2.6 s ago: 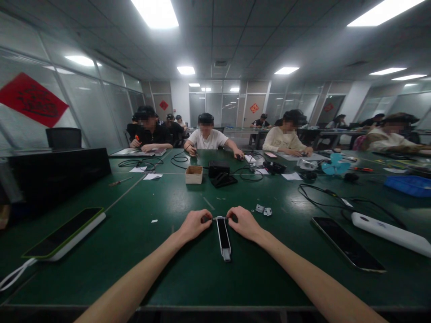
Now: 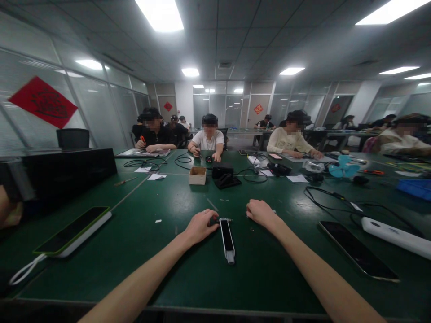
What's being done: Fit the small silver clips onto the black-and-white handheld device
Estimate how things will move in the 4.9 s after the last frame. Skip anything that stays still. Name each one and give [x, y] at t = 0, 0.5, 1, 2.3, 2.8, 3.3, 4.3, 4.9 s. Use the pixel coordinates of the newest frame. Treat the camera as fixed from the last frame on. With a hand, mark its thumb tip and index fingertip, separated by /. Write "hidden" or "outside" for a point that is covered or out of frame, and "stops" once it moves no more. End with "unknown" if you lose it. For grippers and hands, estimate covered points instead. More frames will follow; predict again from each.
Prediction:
left hand: [217, 226]/[218, 218] [217, 226]/[218, 219] [216, 226]/[218, 218] [226, 226]/[225, 223] [224, 223]/[224, 222] [225, 225]/[224, 223] [215, 224]/[215, 222] [217, 223]/[217, 221]
right hand: [248, 211]/[250, 214] [247, 212]/[248, 213] [248, 211]/[249, 215] [223, 222]/[224, 227] [223, 221]/[224, 226] [223, 222]/[225, 228] [235, 221]/[234, 221] [232, 221]/[231, 222]

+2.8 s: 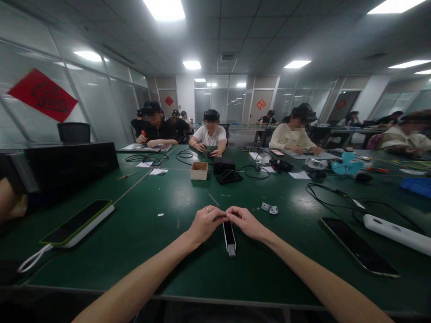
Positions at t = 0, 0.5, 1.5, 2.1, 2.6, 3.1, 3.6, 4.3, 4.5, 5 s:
small silver clip: [265, 206] [265, 206] [265, 206] [265, 206] [265, 206] [263, 203] [262, 201] [221, 208] [211, 210] [213, 215]
left hand: [226, 217]/[226, 216] [227, 218]/[226, 217] [217, 218]/[217, 216] [218, 217]/[219, 216] [220, 217]/[221, 215] [221, 216]/[220, 213] [217, 207]/[217, 207] [217, 206]/[216, 213] [209, 206]/[207, 212] [210, 209]/[209, 216]
right hand: [225, 215]/[226, 220] [226, 216]/[227, 222] [237, 215]/[235, 215] [234, 216]/[233, 216] [234, 216]/[232, 216] [262, 200]/[262, 200] [264, 197]/[262, 195] [230, 210]/[227, 209] [233, 213]/[231, 213] [233, 216]/[232, 216]

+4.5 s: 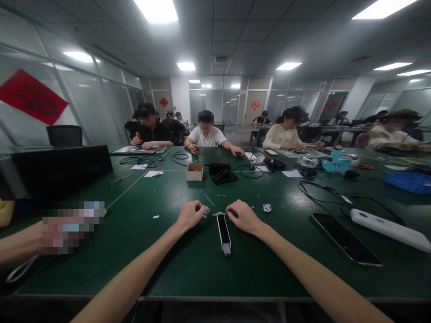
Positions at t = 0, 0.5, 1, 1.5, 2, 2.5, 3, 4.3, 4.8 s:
small silver clip: [267, 208] [267, 208] [267, 208] [267, 208] [265, 206] [263, 203] [233, 210] [231, 215] [229, 217]
left hand: [204, 206]/[202, 213] [205, 210]/[205, 217] [207, 211]/[205, 220] [209, 213]/[205, 219] [210, 214]/[209, 216] stops
right hand: [228, 212]/[225, 213] [228, 216]/[227, 216] [229, 216]/[229, 217] [228, 216]/[228, 218] [252, 201]/[253, 199] [261, 202]/[261, 201] [228, 211]/[227, 208] [229, 217]/[226, 214] [226, 217]/[223, 214]

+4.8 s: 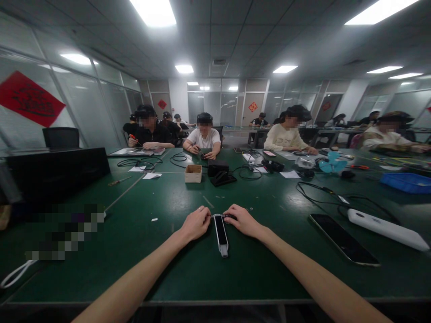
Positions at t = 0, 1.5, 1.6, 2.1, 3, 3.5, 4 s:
right hand: [225, 219]/[222, 216] [232, 214]/[231, 215] [229, 214]/[228, 216] [227, 214]/[226, 215] [250, 204]/[248, 205] [247, 208]/[248, 210] [220, 218]/[220, 219]

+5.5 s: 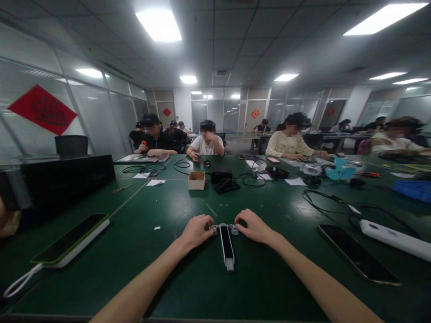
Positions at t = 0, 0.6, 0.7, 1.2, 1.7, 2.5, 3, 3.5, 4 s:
right hand: [236, 225]/[236, 225] [234, 227]/[233, 229] [234, 227]/[232, 228] [233, 227]/[232, 228] [233, 227]/[232, 228] [232, 227]/[231, 227] [252, 219]/[248, 219] [256, 218]/[254, 219] [238, 224]/[237, 225]

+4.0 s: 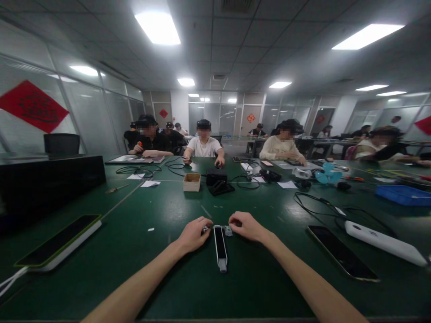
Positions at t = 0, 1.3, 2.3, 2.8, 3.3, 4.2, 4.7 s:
right hand: [232, 225]/[231, 226] [227, 227]/[227, 229] [232, 225]/[227, 228] [233, 224]/[227, 227] [233, 225]/[227, 228] [247, 225]/[246, 225] [221, 231]/[219, 230]

